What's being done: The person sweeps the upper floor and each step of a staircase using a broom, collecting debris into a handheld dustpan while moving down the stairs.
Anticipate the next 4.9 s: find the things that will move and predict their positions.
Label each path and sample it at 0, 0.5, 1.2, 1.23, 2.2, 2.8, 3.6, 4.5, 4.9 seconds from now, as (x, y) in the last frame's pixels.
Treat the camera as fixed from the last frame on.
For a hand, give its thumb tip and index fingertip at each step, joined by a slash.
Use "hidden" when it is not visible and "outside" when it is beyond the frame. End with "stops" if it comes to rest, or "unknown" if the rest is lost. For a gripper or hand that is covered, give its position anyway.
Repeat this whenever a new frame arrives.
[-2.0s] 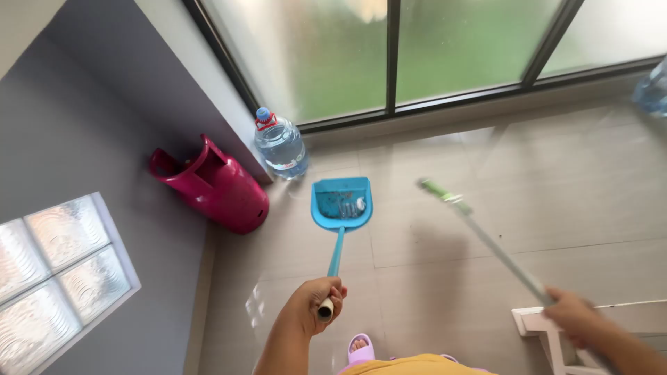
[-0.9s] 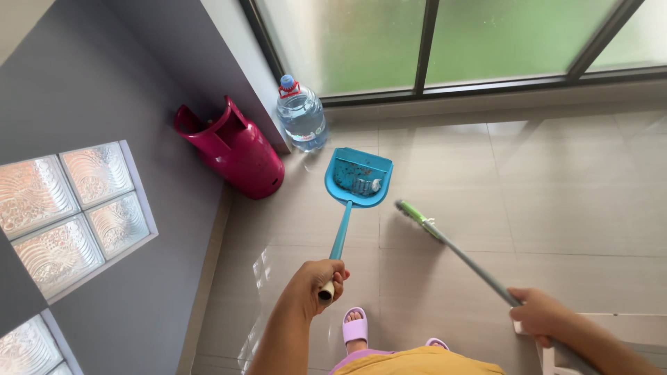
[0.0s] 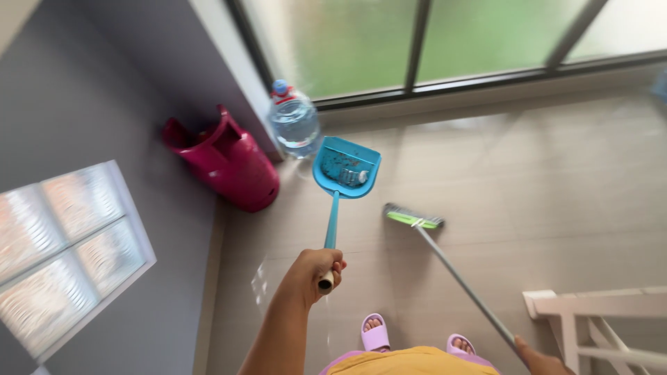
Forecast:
blue long-handled dustpan: (345, 174) (389, 174) (365, 200) (364, 203) (325, 248) (316, 229) (345, 245) (325, 363) outside
green broom with metal handle: (451, 269) (551, 239) (523, 260) (520, 261) (457, 247) (471, 270) (516, 240) (453, 292) (436, 288)
left hand: (338, 261)/(341, 264) (357, 262)/(358, 266) (369, 292)/(371, 293) (370, 295)/(372, 296) (328, 330)/(332, 352) (318, 308)/(318, 326) (352, 337)/(355, 351) outside outside
right hand: (519, 347)/(532, 333) (618, 328)/(609, 295) (586, 337)/(571, 317) (582, 338)/(567, 318) (516, 292)/(505, 283) (581, 363)/(554, 321) (559, 303)/(553, 288) (554, 338)/(548, 309) (504, 332)/(494, 302)

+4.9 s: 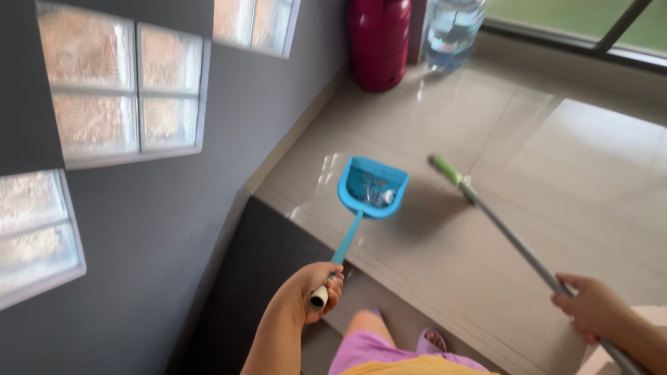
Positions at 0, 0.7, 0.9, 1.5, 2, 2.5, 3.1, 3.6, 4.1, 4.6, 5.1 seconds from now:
blue long-handled dustpan: (371, 194) (251, 169) (239, 163) (293, 140) (381, 145) (402, 162) (403, 139) (431, 152) (456, 163) (432, 191) (379, 187)
green broom with metal handle: (510, 233) (338, 143) (326, 137) (437, 202) (526, 274) (592, 256) (451, 280) (540, 314) (516, 317) (513, 362) (535, 307)
left hand: (338, 266)/(337, 276) (232, 248)/(230, 255) (219, 238)/(218, 245) (262, 205)/(260, 212) (333, 198)/(329, 204) (352, 208)/(346, 214) (354, 185)/(350, 189) (371, 192)/(365, 195) (393, 208)/(388, 213) (376, 226)/(372, 233) (332, 234)/(326, 240)
right hand: (553, 299)/(558, 278) (350, 151)/(358, 153) (335, 141)/(341, 142) (481, 242)/(482, 247) (578, 361)/(560, 363) (594, 306)/(603, 285) outside/(475, 364) outside/(541, 366) outside outside outside/(555, 372)

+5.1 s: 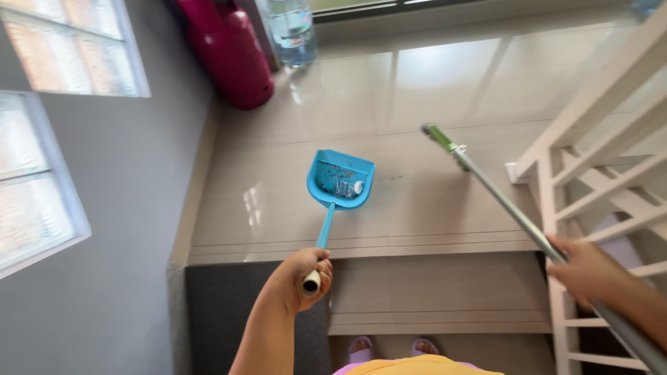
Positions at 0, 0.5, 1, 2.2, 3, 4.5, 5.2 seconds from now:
blue long-handled dustpan: (340, 184) (333, 212) (320, 208) (366, 288) outside outside outside
green broom with metal handle: (505, 203) (442, 225) (427, 238) (472, 310) (504, 279) (478, 358) (461, 348)
left hand: (325, 251)/(325, 259) (304, 281)/(305, 293) (299, 266)/(300, 276) (340, 371)/outside outside outside outside
right hand: (556, 272)/(550, 240) (482, 296)/(475, 259) (472, 322)/(464, 285) outside (540, 355)/(539, 318) outside outside

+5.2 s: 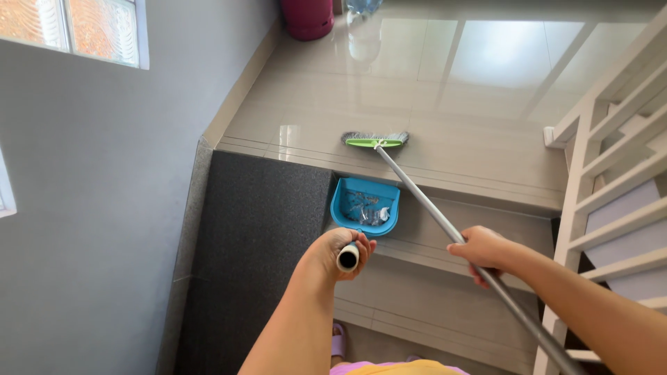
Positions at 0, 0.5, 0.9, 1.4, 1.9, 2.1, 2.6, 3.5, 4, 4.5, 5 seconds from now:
blue long-handled dustpan: (365, 209) (360, 198) (357, 194) (356, 200) (357, 200) (358, 198) (359, 197) (358, 203) (359, 200) (361, 195) (364, 191)
green broom with metal handle: (427, 204) (406, 166) (403, 188) (422, 179) (413, 183) (378, 171) (435, 184) (439, 194) (407, 183) (391, 187) (504, 189)
right hand: (457, 251)/(460, 251) (442, 215)/(439, 197) (446, 246)/(427, 215) (443, 227)/(439, 194) (442, 245)/(437, 202) (403, 221)/(397, 185) (458, 243)/(458, 213) (460, 253)/(458, 223) (430, 232)/(427, 198) (421, 248)/(415, 209) (532, 268)/(535, 231)

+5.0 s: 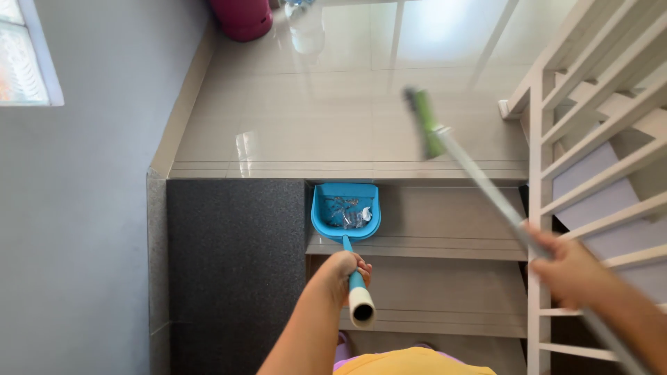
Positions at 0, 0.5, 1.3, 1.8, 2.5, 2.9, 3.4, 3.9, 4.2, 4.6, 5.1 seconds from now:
blue long-handled dustpan: (346, 216) (397, 217) (410, 221) (353, 227) (331, 213) (340, 217) (361, 231) (380, 228) (382, 236) (372, 256) (357, 313)
green broom with metal handle: (489, 189) (510, 208) (478, 217) (414, 191) (379, 224) (399, 219) (497, 156) (441, 229) (458, 251) (560, 286) (531, 299)
left hand: (360, 264)/(366, 264) (410, 261)/(414, 263) (419, 268)/(420, 267) (364, 276)/(365, 276) (342, 257)/(344, 257) (356, 270)/(360, 272) (380, 274)/(384, 275) (380, 266)/(384, 268) (380, 268)/(387, 273) (366, 295)/(358, 299) (334, 356)/(330, 363)
right hand: (532, 270)/(526, 228) (553, 275)/(535, 239) (525, 283)/(502, 241) (461, 249)/(441, 204) (447, 287)/(424, 246) (447, 273)/(431, 239) (521, 192)/(519, 172) (513, 292)/(488, 259) (546, 338)/(519, 286) outside/(606, 343) (562, 349)/(558, 332)

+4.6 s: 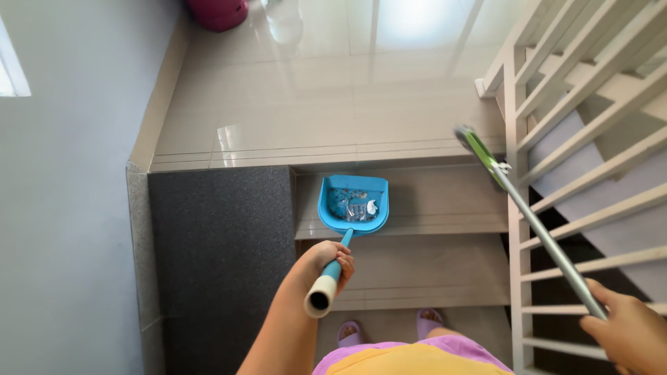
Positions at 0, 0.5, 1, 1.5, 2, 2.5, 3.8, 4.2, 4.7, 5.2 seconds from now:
blue long-handled dustpan: (352, 210) (340, 266) (342, 314) (345, 342) (330, 369) (329, 343) (320, 343) (324, 342) (322, 346) (324, 350)
green broom with metal handle: (538, 227) (512, 247) (475, 297) (510, 238) (411, 264) (391, 290) (434, 322) (400, 367) (465, 340) (439, 318)
left hand: (348, 249)/(341, 253) (320, 311)/(316, 317) (324, 374)/outside outside outside outside outside outside outside outside
right hand: (589, 321)/(584, 275) (544, 290)/(539, 276) (514, 341)/(497, 308) (545, 287)/(540, 261) (453, 300)/(437, 273) (439, 334)/(422, 304) outside/(462, 343) outside outside outside/(477, 353)

